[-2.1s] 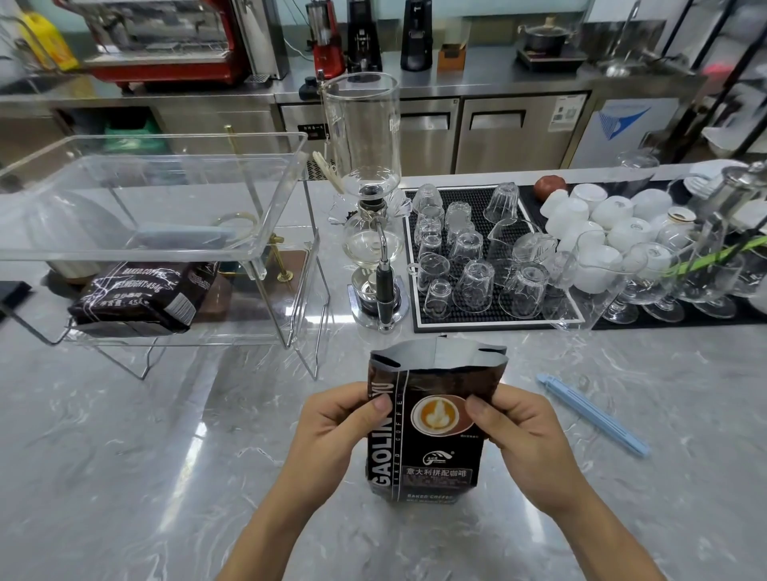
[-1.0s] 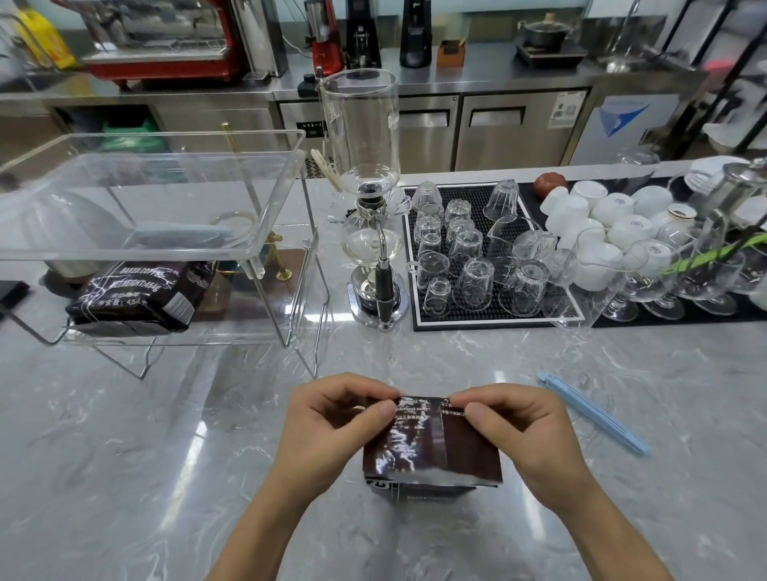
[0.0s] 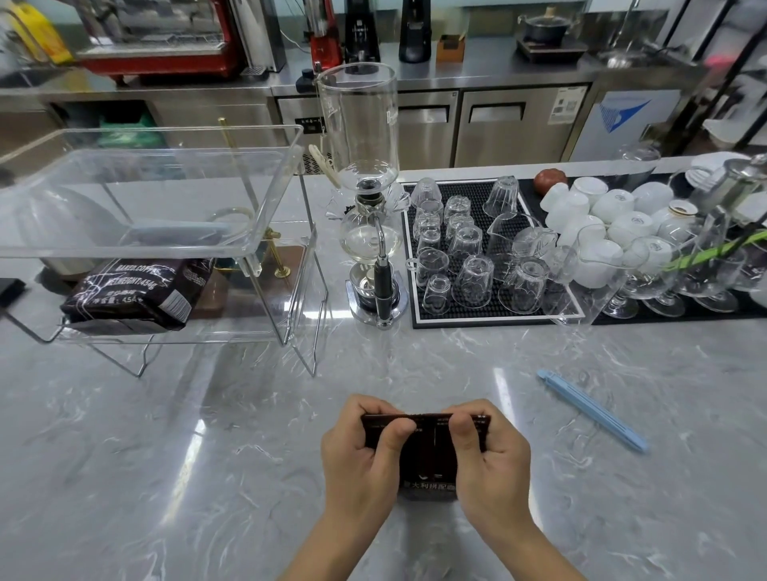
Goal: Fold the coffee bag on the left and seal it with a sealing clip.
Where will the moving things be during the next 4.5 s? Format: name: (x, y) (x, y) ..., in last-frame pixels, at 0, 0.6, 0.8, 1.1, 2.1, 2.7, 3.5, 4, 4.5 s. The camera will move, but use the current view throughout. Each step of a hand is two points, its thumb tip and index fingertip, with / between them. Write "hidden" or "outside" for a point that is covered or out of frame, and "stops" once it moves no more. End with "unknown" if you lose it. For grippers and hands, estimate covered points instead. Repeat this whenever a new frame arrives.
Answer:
brown coffee bag: (427, 458) (423, 473) (424, 473) (425, 461) (450, 433) stops
light blue sealing clip: (592, 411) (592, 411) (592, 411) (592, 411) (592, 411) (592, 411) (601, 414) (578, 404) (515, 388)
left hand: (417, 414)/(405, 414) (373, 433)/(387, 435) (369, 429)/(390, 442) (373, 413)/(389, 441) (403, 383)/(410, 421) (408, 379)/(408, 414) (410, 383)/(410, 417) stops
right hand: (466, 411)/(440, 423) (469, 435)/(448, 438) (476, 431)/(435, 449) (475, 420)/(442, 447) (496, 389)/(491, 426) (557, 397)/(555, 391) (593, 419)/(599, 399) (572, 410)/(577, 400) (511, 407)/(528, 389)

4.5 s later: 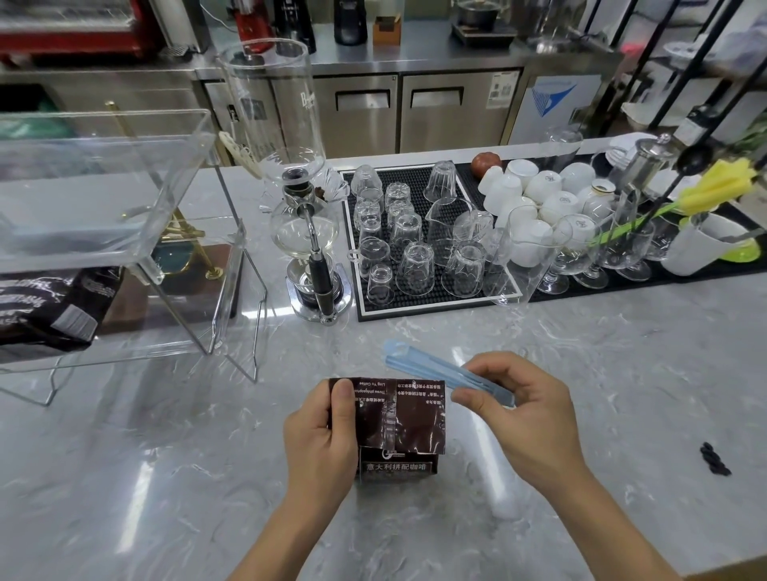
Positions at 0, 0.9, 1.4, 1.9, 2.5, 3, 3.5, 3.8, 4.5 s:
brown coffee bag: (394, 430) (393, 440) (394, 442) (394, 444) (387, 447) (379, 453) stops
light blue sealing clip: (451, 375) (404, 396) (398, 402) (391, 404) (388, 408) (383, 415) stops
left hand: (345, 385)/(352, 416) (354, 402)/(373, 400) (377, 414)/(384, 396) (378, 415)/(384, 397) (351, 418)/(356, 394) (348, 413)/(352, 399) (334, 416)/(336, 397) (334, 423)/(336, 405) (361, 425)/(351, 406)
right hand: (449, 394)/(463, 375) (435, 411)/(431, 368) (428, 412)/(418, 349) (421, 410)/(411, 349) (418, 415)/(404, 366) (399, 443)/(404, 392) (402, 435)/(402, 402) (399, 441)/(402, 404) (396, 433)/(399, 408)

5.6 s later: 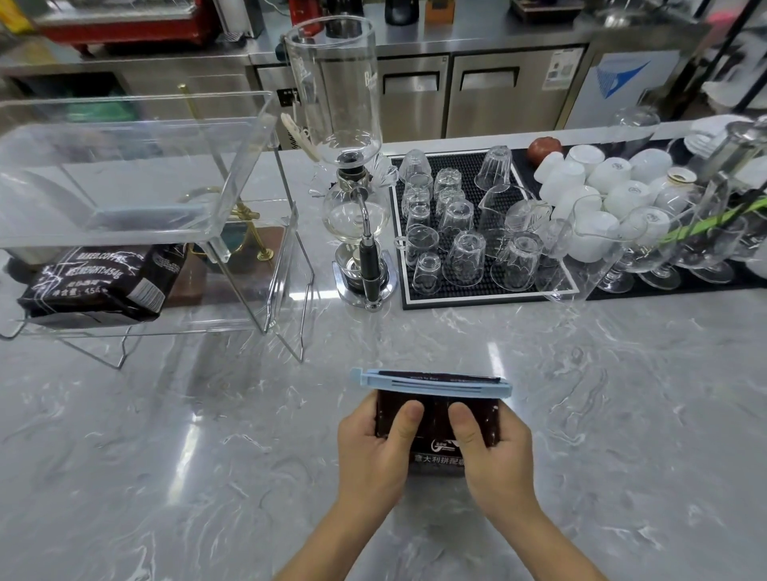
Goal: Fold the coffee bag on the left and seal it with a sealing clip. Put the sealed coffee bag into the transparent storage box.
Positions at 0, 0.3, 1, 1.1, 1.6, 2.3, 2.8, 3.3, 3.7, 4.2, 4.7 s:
brown coffee bag: (436, 426) (433, 425) (432, 433) (435, 432) (435, 433) (461, 427) (539, 449) (474, 451) (357, 457) (303, 466) (248, 463)
light blue sealing clip: (434, 385) (432, 383) (431, 390) (431, 389) (434, 386) (460, 369) (553, 353) (494, 318) (360, 316) (301, 332) (242, 334)
left hand: (419, 396)/(421, 401) (396, 398)/(411, 409) (407, 459)/(387, 403) (401, 475)/(381, 410) (397, 476)/(381, 427) (424, 477)/(399, 420) (480, 512)/(459, 434) (421, 546)/(385, 428) (338, 573)/(286, 435) outside/(228, 433) outside/(193, 455)
right hand: (467, 408)/(453, 395) (468, 404)/(446, 405) (434, 486)/(457, 413) (445, 489)/(461, 414) (454, 485)/(473, 433) (484, 484)/(511, 444) (548, 519)/(609, 498) (498, 532)/(540, 492) (391, 566)/(416, 466) outside/(379, 431) outside/(282, 453)

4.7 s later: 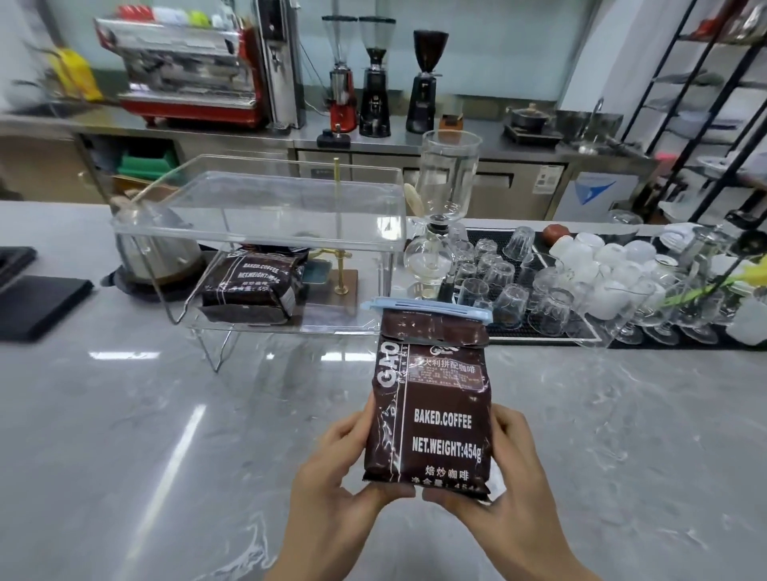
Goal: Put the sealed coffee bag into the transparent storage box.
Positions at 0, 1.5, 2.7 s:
brown coffee bag: (430, 401) (320, 300) (338, 262)
light blue sealing clip: (431, 309) (322, 246) hidden
left hand: (419, 498)/(386, 395) (279, 343)/(283, 285) (310, 314)/(316, 277)
right hand: (420, 497)/(448, 399) (343, 348)/(363, 284) (344, 322)/(343, 268)

